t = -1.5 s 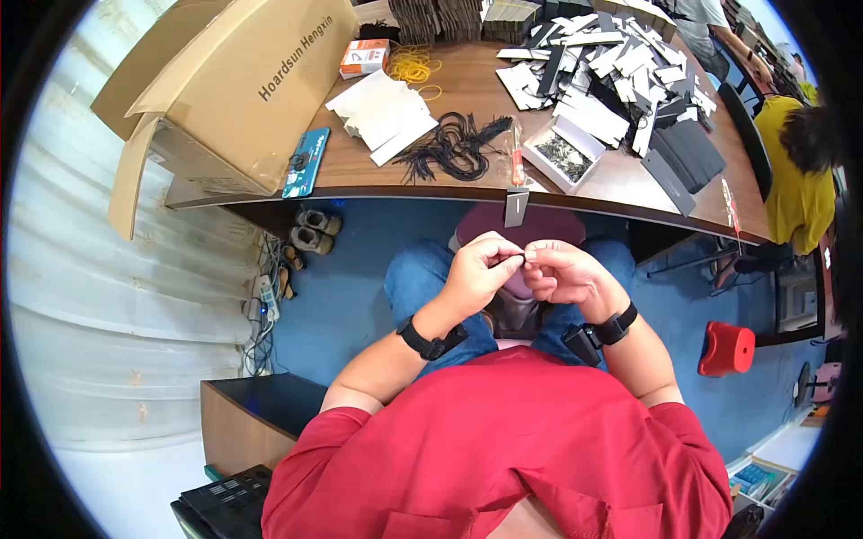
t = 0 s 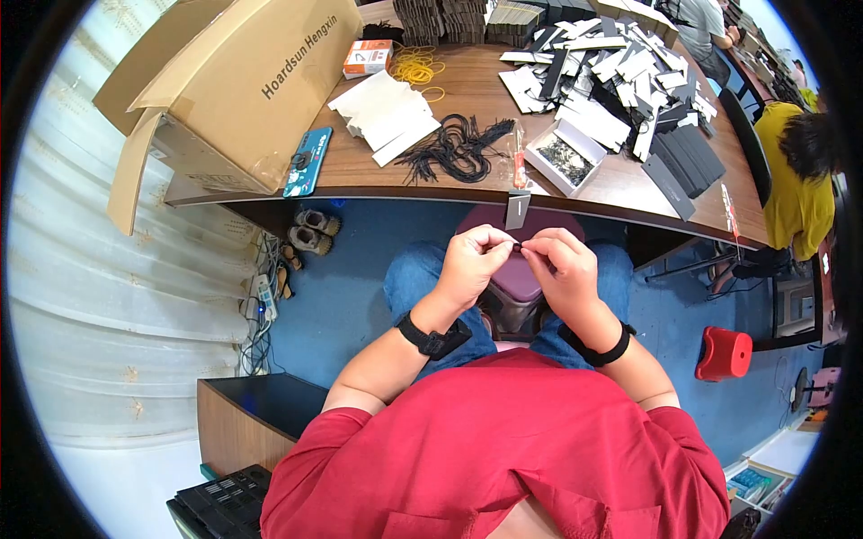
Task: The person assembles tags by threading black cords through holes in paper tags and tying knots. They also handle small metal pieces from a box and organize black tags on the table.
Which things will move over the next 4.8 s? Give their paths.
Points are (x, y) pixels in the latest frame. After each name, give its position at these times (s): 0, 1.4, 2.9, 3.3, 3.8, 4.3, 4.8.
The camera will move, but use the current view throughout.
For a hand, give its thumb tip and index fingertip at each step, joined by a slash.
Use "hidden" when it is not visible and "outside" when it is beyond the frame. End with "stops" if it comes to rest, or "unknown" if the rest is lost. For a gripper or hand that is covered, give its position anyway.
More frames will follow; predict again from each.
thin black cord: (518, 245) (533, 251) (522, 252) (518, 227) (522, 219) stops
left hand: (510, 244)/(514, 242) (505, 249)/(506, 255) (509, 235)/(508, 235) (512, 216)/(513, 218) (513, 223)/(515, 224) (514, 228)/(518, 229) (514, 229)/(519, 231)
right hand: (528, 250)/(531, 246) (556, 242)/(556, 241) (522, 236)/(522, 237) (525, 222)/(523, 225) (534, 231)/(534, 213) (530, 229)/(524, 199) (523, 221)/(525, 208)

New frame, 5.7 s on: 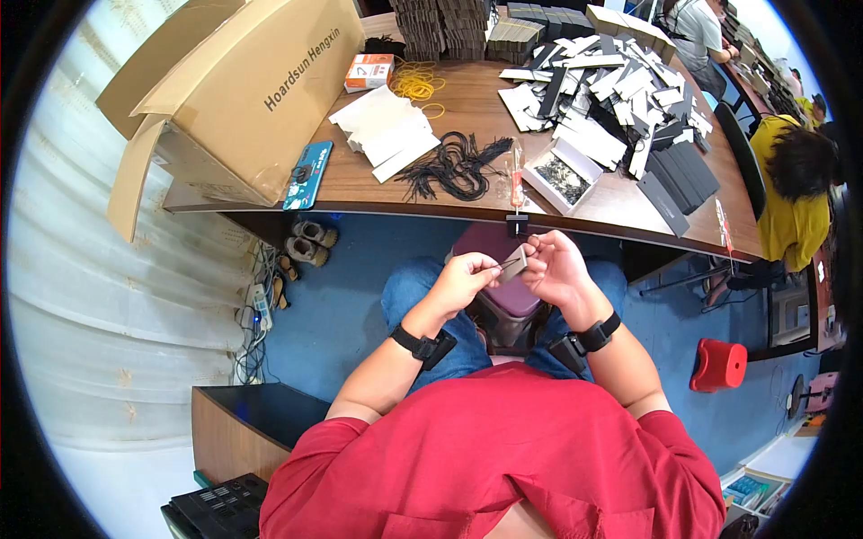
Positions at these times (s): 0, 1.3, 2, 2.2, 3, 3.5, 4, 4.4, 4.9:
grey and black paper tag: (512, 264) (520, 294) (520, 289) (519, 295) (533, 97) stops
white paper tag: (406, 155) (406, 155) (406, 155) (406, 155) (405, 157) (495, 208) (513, 259) (515, 245) (514, 225)
thin black cord: (510, 263) (528, 265) (537, 261) (524, 277) hidden hidden hidden hidden hidden
left hand: (497, 270)/(500, 269) (518, 289)/(524, 264) (513, 292)/(521, 266) (516, 294)/(523, 265) (386, 182)/(379, 166) (460, 243)/(454, 229) (495, 279)/(487, 257) (503, 240)/(502, 239) (455, 217)/(451, 218)
right hand: (538, 235)/(534, 238) (532, 256)/(526, 259) (554, 245)/(545, 248) (530, 283)/(531, 281) (587, 207)/(596, 185) (572, 207)/(577, 189) (517, 257)/(524, 260) (517, 247)/(521, 257) (581, 178)/(584, 178)

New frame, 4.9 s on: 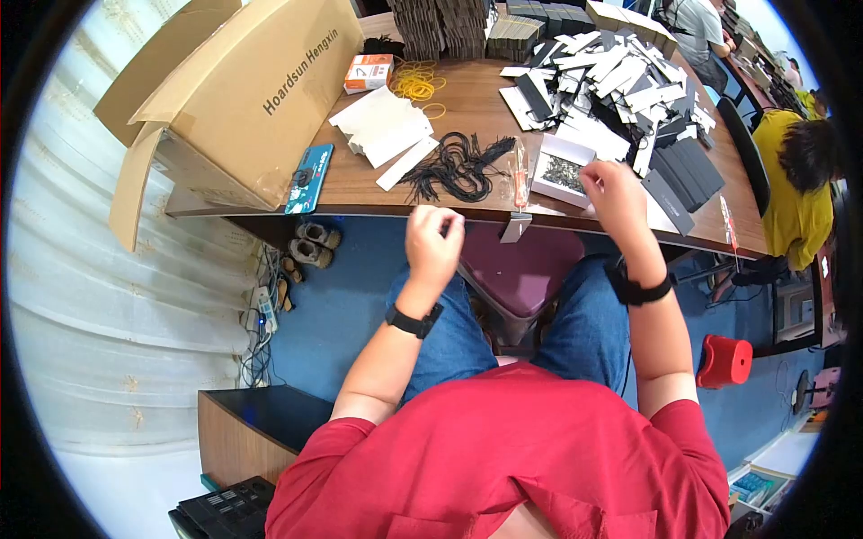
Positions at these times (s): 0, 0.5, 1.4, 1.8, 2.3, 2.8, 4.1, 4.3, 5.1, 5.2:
thin black cord: hidden hidden hidden (447, 197) (451, 197) (639, 229) (523, 261) (522, 259) (515, 241) (515, 239)
tiny metal pin: hidden hidden hidden hidden hidden hidden hidden hidden (543, 202) (527, 232)
left hand: (458, 219)/(454, 220) (431, 201)/(424, 195) (435, 192)/(434, 189) (440, 202)/(439, 199) (440, 203)/(444, 194) (435, 183)/(434, 180) (519, 261)/(523, 259) (516, 263)/(520, 260) (509, 247)/(512, 243) (507, 245)/(510, 240)
right hand: (585, 178)/(588, 178) (581, 177)/(581, 178) (476, 213)/(480, 209) (450, 205)/(457, 204) (459, 200)/(463, 201) (666, 233)/(664, 235) (573, 169)/(575, 170) (572, 165)/(573, 167) (551, 201)/(550, 203) (534, 230)/(531, 235)

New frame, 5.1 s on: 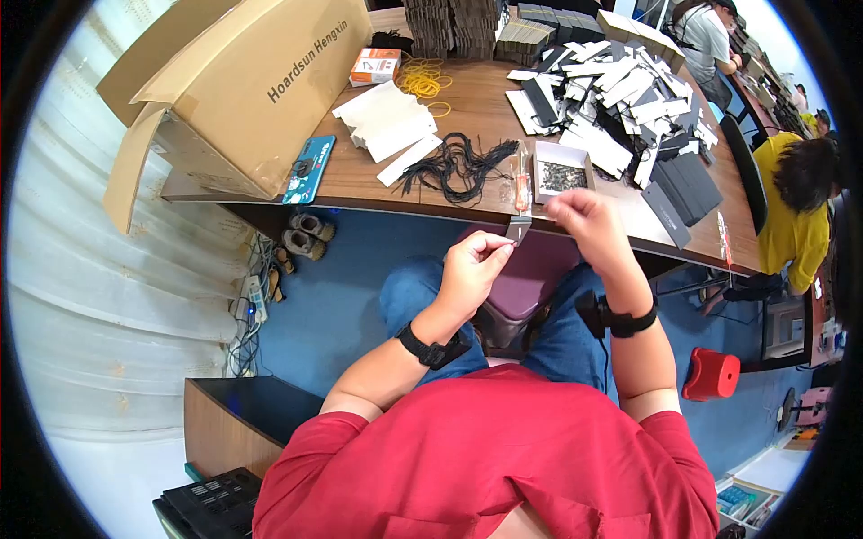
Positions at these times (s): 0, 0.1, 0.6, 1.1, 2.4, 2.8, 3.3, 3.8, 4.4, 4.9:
thin black cord: (514, 244) (514, 242) (515, 245) (511, 249) (500, 274) (514, 249) (516, 255) (513, 257) (526, 254) (518, 265)
tiny metal pin: (545, 208) (528, 236) (516, 245) (512, 248) hidden hidden hidden hidden hidden hidden
left hand: (508, 250)/(511, 246) (506, 247)/(509, 243) (508, 251)/(512, 246) (507, 250)/(509, 251) (431, 217)/(434, 219) (505, 250)/(506, 252) (511, 257)/(510, 255) (509, 257)/(509, 256) (506, 257)/(508, 259) (517, 272)/(517, 267)
right hand: (553, 207)/(551, 209) (535, 234)/(531, 239) (522, 248)/(520, 253) (520, 254)/(524, 246) (536, 282)/(528, 275) (517, 261)/(514, 233) (526, 254)/(523, 248) (527, 260)/(523, 240) (544, 255)/(548, 251) (527, 266)/(530, 260)

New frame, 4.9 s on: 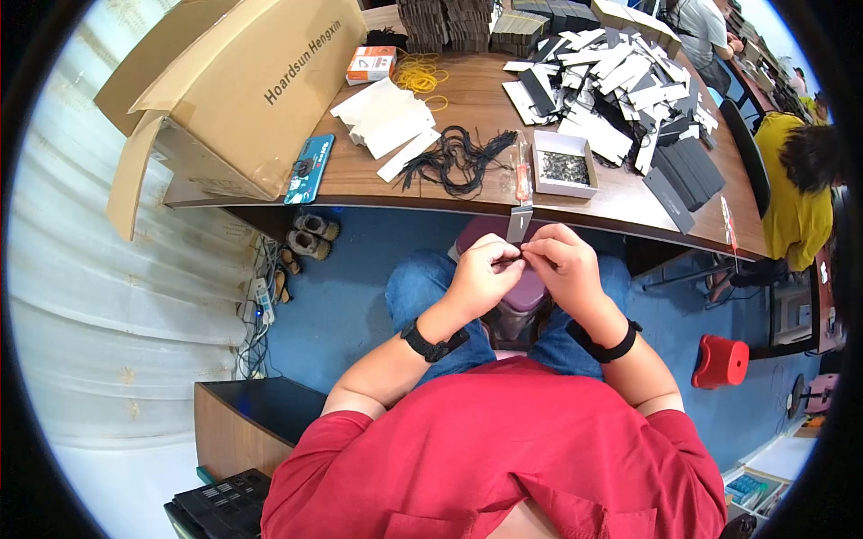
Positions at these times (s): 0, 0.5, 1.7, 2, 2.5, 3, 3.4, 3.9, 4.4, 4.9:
left hand: (520, 262)/(520, 258) (519, 261)/(519, 256) (518, 255)/(520, 256) (517, 251)/(520, 254) (517, 250)/(521, 249) (521, 256)/(524, 252) (523, 259)/(524, 257) (501, 255)/(502, 260) (499, 232)/(513, 237) (516, 243)/(516, 236)
right hand: (529, 256)/(532, 249) (530, 259)/(529, 264) (529, 258)/(534, 254) (533, 255)/(535, 247) (534, 256)/(538, 251) (553, 254)/(547, 254) (534, 260)/(536, 254) (568, 247)/(567, 245) (529, 250)/(529, 243) (527, 247)/(524, 245)

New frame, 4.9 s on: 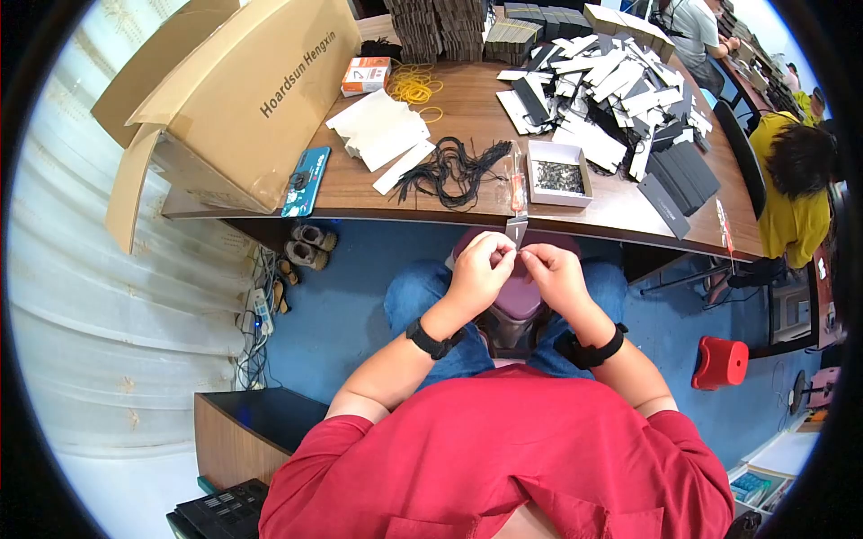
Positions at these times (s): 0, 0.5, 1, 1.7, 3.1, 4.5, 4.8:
white paper tag: (515, 232) (515, 232) (512, 233) (509, 235) (498, 288) (498, 287) (502, 305)
thin black cord: (518, 252) (520, 261) (516, 245) (512, 253) (496, 279) (505, 276) (539, 256)
left hand: (511, 253)/(511, 247) (509, 245)/(510, 240) (513, 255)/(513, 253) (511, 259)/(510, 259) (498, 288)/(502, 291) (496, 287)/(506, 252) (511, 302)/(514, 309)
right hand: (523, 257)/(519, 255) (525, 247)/(522, 248) (533, 234)/(529, 222) (523, 234)/(522, 226) (507, 280)/(511, 273) (510, 274)/(504, 282) (558, 230)/(552, 234)

